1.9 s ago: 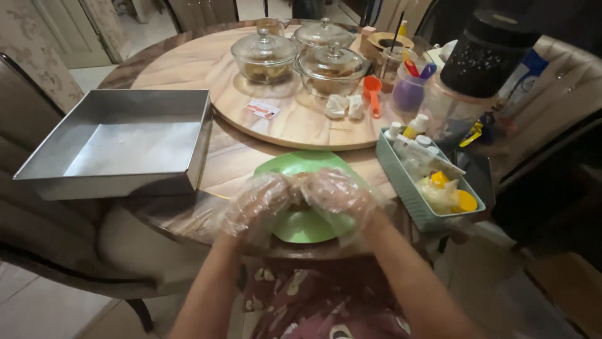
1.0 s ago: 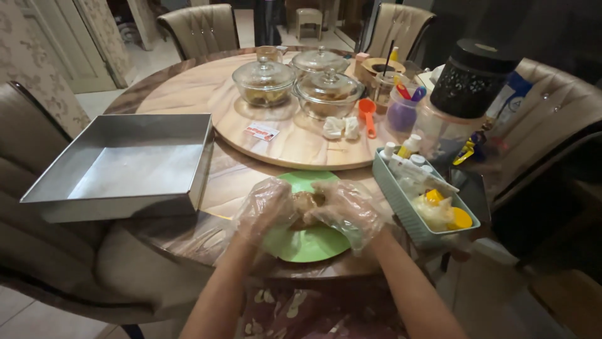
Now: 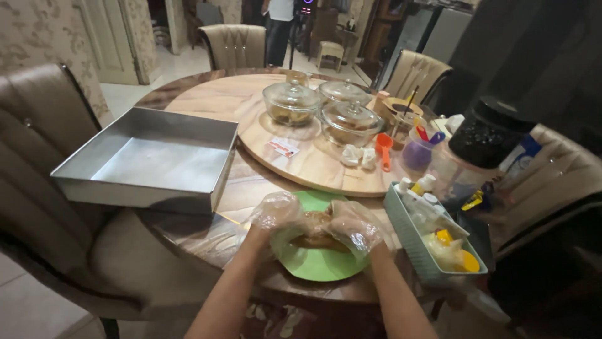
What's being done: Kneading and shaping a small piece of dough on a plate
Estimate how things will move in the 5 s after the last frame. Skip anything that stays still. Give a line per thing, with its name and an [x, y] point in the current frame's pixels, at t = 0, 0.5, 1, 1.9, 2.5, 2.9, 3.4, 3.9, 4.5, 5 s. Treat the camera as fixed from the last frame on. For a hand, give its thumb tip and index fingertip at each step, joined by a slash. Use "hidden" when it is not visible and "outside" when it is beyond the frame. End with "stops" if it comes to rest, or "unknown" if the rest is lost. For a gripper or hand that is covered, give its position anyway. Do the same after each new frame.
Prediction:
brown dough: [316, 232] [315, 227] [329, 197] [329, 215] [327, 219] [324, 219] [320, 223] [319, 222] [325, 217] [322, 195]
left hand: [299, 218]/[300, 211] [314, 221]/[303, 213] [314, 205]/[321, 197] [329, 217]/[328, 217] [327, 211]/[322, 214] [328, 211]/[324, 212] [316, 206]/[315, 203] [330, 206]/[331, 209] [323, 197]/[332, 196] [316, 186]/[321, 175]
right hand: [314, 230]/[323, 220] [309, 238]/[313, 222] [330, 190]/[334, 178] [325, 201]/[331, 181] [328, 195]/[329, 187] [329, 195]/[328, 180] [325, 197]/[322, 194] [331, 191]/[330, 189] [348, 182]/[333, 180] [333, 184]/[335, 181]

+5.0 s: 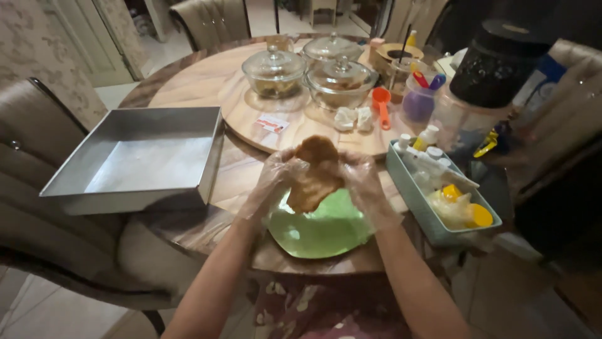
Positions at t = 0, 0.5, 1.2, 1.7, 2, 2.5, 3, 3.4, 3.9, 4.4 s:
brown dough: [314, 173] [314, 192] [313, 197] [315, 200] [316, 203] [315, 208] [320, 192] [322, 196] [326, 186] [318, 191]
left hand: [306, 165]/[311, 151] [303, 186]/[308, 182] [313, 180]/[314, 179] [312, 190]/[313, 182] [316, 198]/[318, 188] [319, 188]/[317, 193] [322, 196]/[312, 181] [312, 208]/[316, 193] [326, 193]/[315, 190] [318, 181]/[316, 180]
right hand: [323, 160]/[326, 156] [323, 181]/[319, 170] [336, 191]/[319, 174] [322, 196]/[315, 194] [321, 199]/[321, 197] [327, 193]/[325, 203] [325, 189]/[326, 188] [311, 204]/[312, 187] [330, 163]/[327, 167] [333, 170]/[326, 177]

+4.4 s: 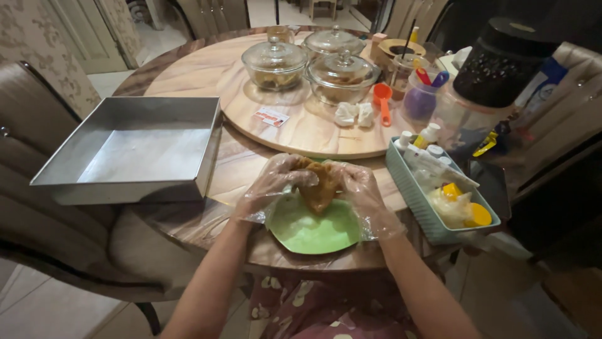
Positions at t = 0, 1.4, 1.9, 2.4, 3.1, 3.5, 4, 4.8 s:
left hand: [318, 175]/[316, 175] [321, 190]/[320, 157] [335, 211]/[330, 192] [331, 203]/[330, 194] [311, 188]/[318, 182] [304, 190]/[314, 182] [319, 191]/[318, 177] [318, 189]/[312, 187]
right hand: [333, 164]/[326, 171] [320, 182]/[319, 171] [315, 181]/[319, 164] [310, 189]/[310, 165] [317, 180]/[315, 175] [321, 180]/[317, 180] [310, 186]/[309, 180] [324, 191]/[314, 188]

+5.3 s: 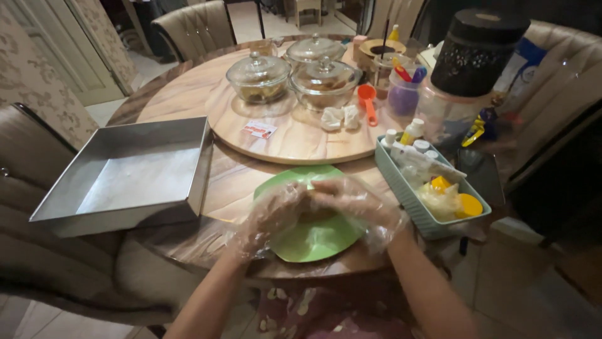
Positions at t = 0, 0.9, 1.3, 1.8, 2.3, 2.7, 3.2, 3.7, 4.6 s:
left hand: [304, 203]/[306, 195] [306, 201]/[305, 197] [306, 203]/[306, 195] [305, 198]/[299, 197] [301, 216]/[302, 199] [320, 217]/[314, 200] [316, 216]/[312, 218] [300, 194]/[292, 202] [311, 209]/[307, 203]
right hand: [307, 206]/[299, 194] [327, 201]/[321, 200] [322, 200]/[322, 194] [305, 201]/[314, 197] [319, 188]/[314, 191] [314, 213]/[311, 189] [324, 207]/[325, 209] [320, 185]/[327, 190] [325, 193]/[325, 195]

